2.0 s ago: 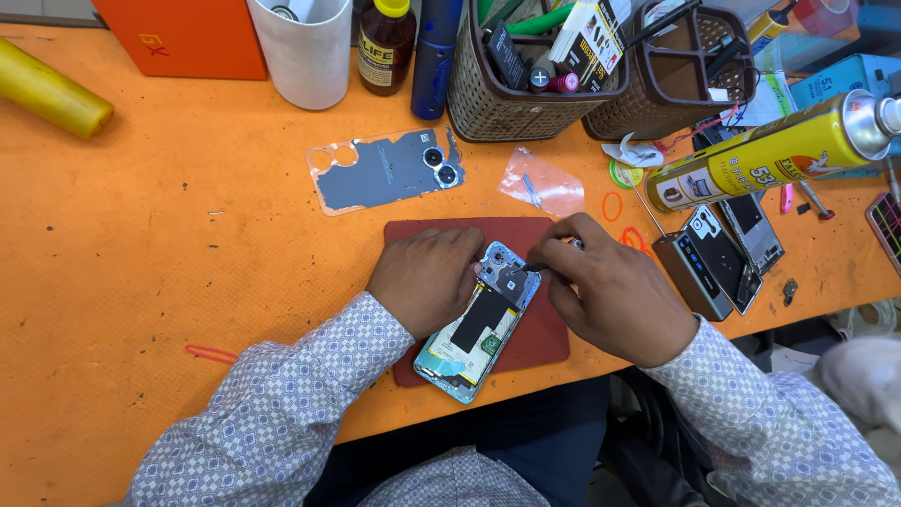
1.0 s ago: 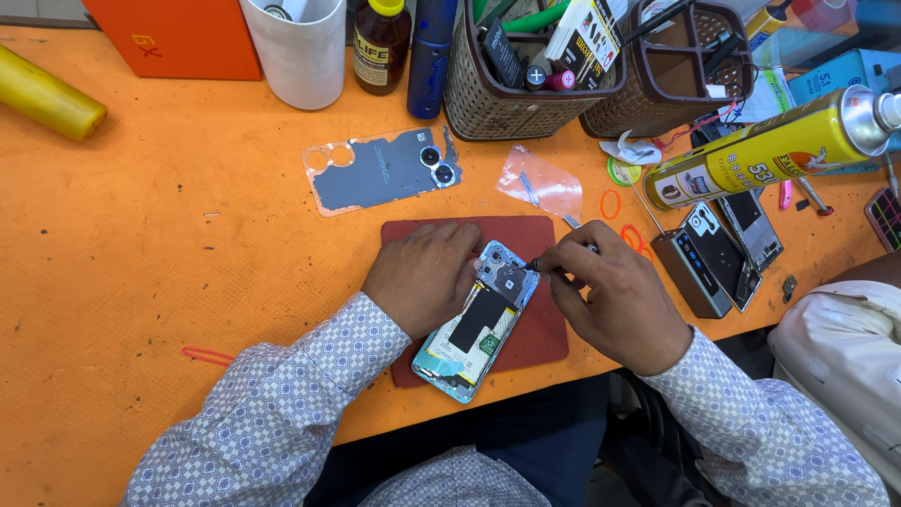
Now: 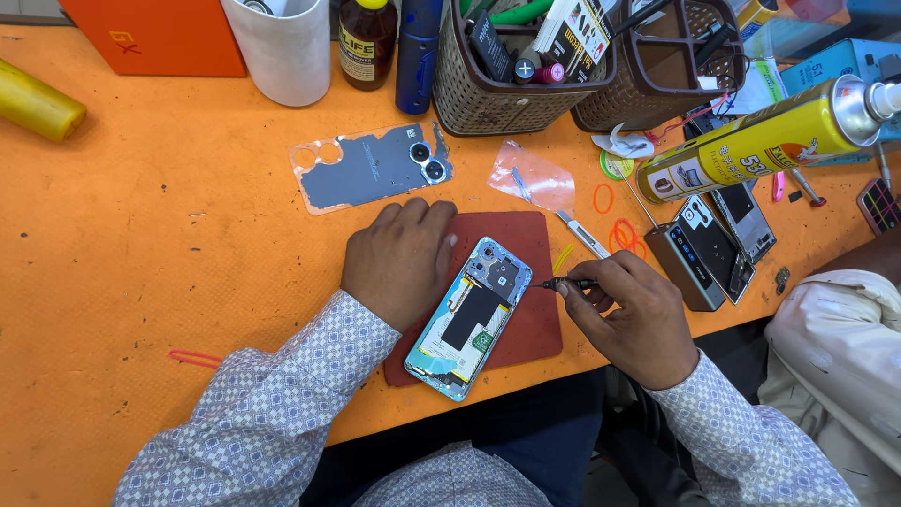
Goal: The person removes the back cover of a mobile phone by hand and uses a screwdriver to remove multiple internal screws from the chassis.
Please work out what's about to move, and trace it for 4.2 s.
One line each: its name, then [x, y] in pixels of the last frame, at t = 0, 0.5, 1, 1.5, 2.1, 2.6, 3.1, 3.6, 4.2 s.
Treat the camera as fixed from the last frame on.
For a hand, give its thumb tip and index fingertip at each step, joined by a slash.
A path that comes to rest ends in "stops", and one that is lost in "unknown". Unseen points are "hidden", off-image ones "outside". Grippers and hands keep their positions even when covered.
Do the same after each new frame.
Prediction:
black precision screwdriver: [570, 284] [570, 289] [590, 286] [576, 340] [544, 356] [540, 354] [569, 322] [565, 320] [570, 313]
left hand: [448, 241]/[443, 220] [463, 259]/[451, 250] [492, 328]/[492, 261] [497, 336]/[507, 248] [494, 332]/[494, 243] stops
right hand: [567, 292]/[576, 280] [556, 309]/[557, 292] [570, 287]/[580, 274] [551, 331]/[560, 318] [516, 335]/[531, 324] [514, 331]/[527, 319] [542, 310]/[549, 299] [540, 308]/[545, 298] [543, 300]/[543, 288]

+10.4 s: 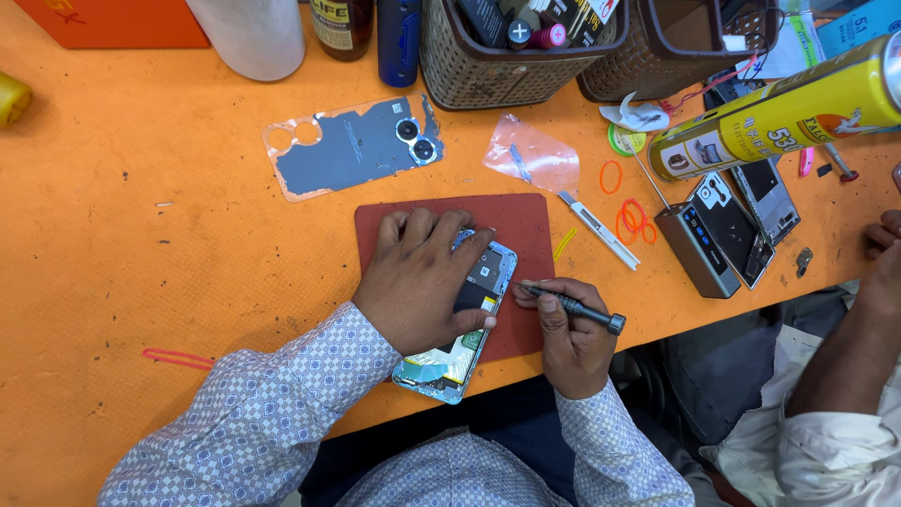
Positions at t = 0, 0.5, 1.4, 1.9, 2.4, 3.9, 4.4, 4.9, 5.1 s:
left hand: [487, 329]/[485, 233] [485, 329]/[485, 234] [487, 328]/[485, 231] [488, 330]/[486, 230] [488, 329]/[484, 230] [488, 327]/[486, 230] [488, 329]/[485, 231] [488, 330]/[485, 231] [469, 359]/[495, 236]

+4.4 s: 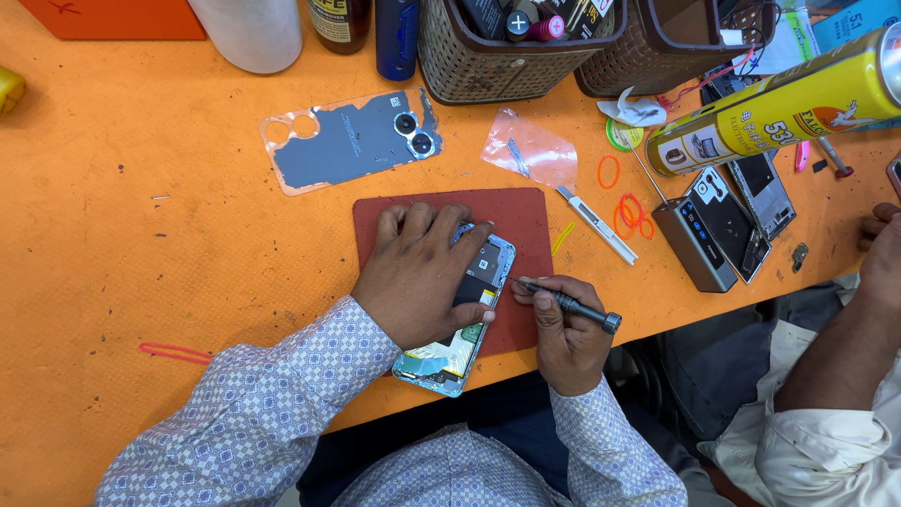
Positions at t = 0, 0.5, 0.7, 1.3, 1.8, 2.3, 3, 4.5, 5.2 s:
light blue phone with exposed internals: [455, 310] [455, 311] [456, 310] [456, 304] [476, 286] [485, 280] [499, 274] [489, 265] [488, 263]
black precision screwdriver: [569, 303] [572, 307] [575, 305] [586, 364] [474, 353] [647, 306] [495, 300] [469, 283] [474, 287]
left hand: [488, 324]/[483, 226] [487, 325]/[483, 225] [468, 353]/[494, 231] [460, 264]/[450, 229] [507, 294]/[515, 242] [447, 332]/[484, 246] [433, 258]/[438, 228] [417, 303]/[430, 280] [417, 306]/[429, 279]
right hand: [541, 295]/[541, 286] [545, 299]/[541, 291] [549, 296]/[547, 289] [545, 346]/[542, 346] [451, 339]/[480, 331] [655, 301]/[627, 286] [476, 310]/[513, 277] [461, 324]/[449, 302] [480, 313]/[474, 296]

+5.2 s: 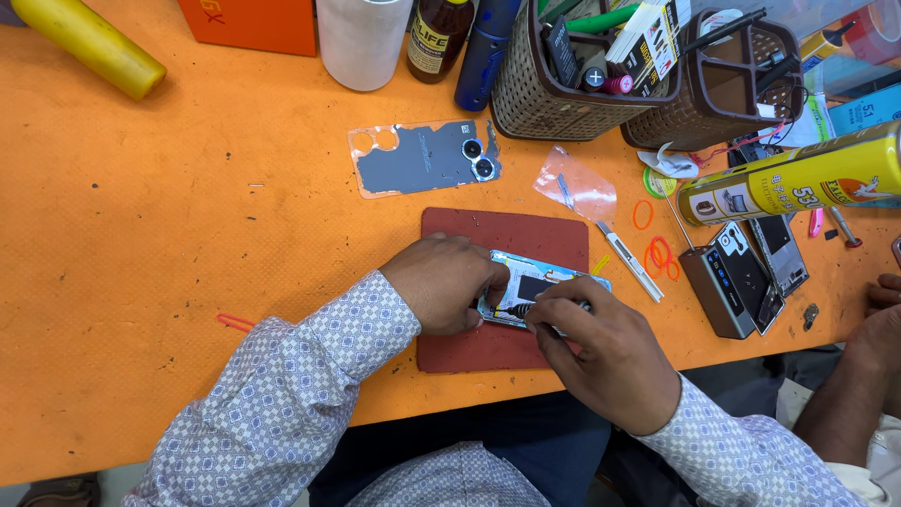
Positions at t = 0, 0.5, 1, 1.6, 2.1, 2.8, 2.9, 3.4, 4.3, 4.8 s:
left hand: [470, 326]/[484, 302] [471, 302]/[479, 290] [470, 301]/[477, 288] [472, 294]/[478, 284] [466, 299]/[476, 288] [467, 289]/[478, 280] [469, 288]/[480, 278] [455, 347]/[449, 336] [324, 482]/[327, 481] [310, 489]/[312, 479]
right hand: [539, 336]/[536, 318] [524, 329]/[538, 310] [507, 339]/[536, 326] [516, 340]/[505, 314] [514, 337]/[511, 304] [516, 323]/[530, 300] [509, 318]/[541, 308] [512, 333]/[514, 315] [496, 340]/[512, 322] [511, 339]/[521, 320]

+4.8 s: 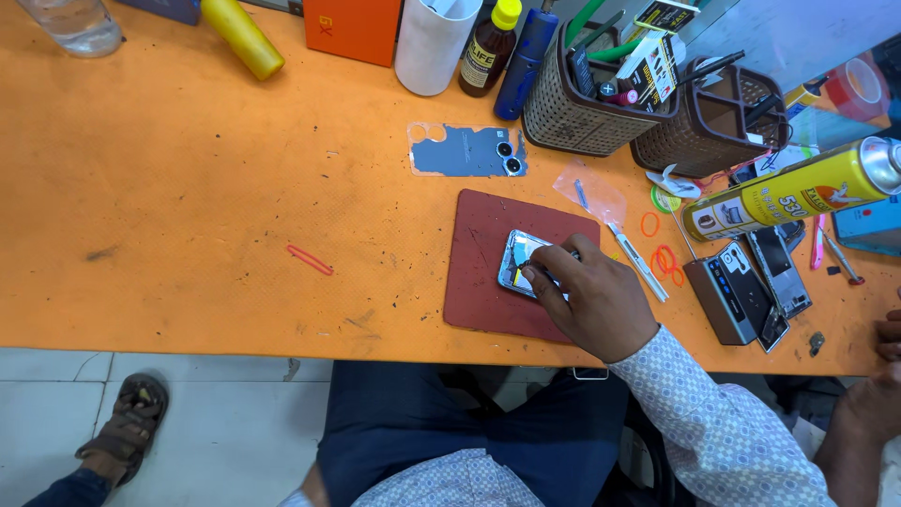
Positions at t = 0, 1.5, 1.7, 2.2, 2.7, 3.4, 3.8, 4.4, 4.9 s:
black smartphone with lit screen: hidden [292, 366] [287, 372] [290, 371] [295, 370] [300, 373] [285, 392] [161, 213] [344, 9]
left hand: [330, 460]/[331, 454] [290, 311]/[319, 321] [285, 322]/[315, 337] [289, 327]/[317, 345] [286, 329]/[321, 342] [275, 332]/[325, 336] [253, 356]/[308, 359] [72, 204]/[148, 167] outside

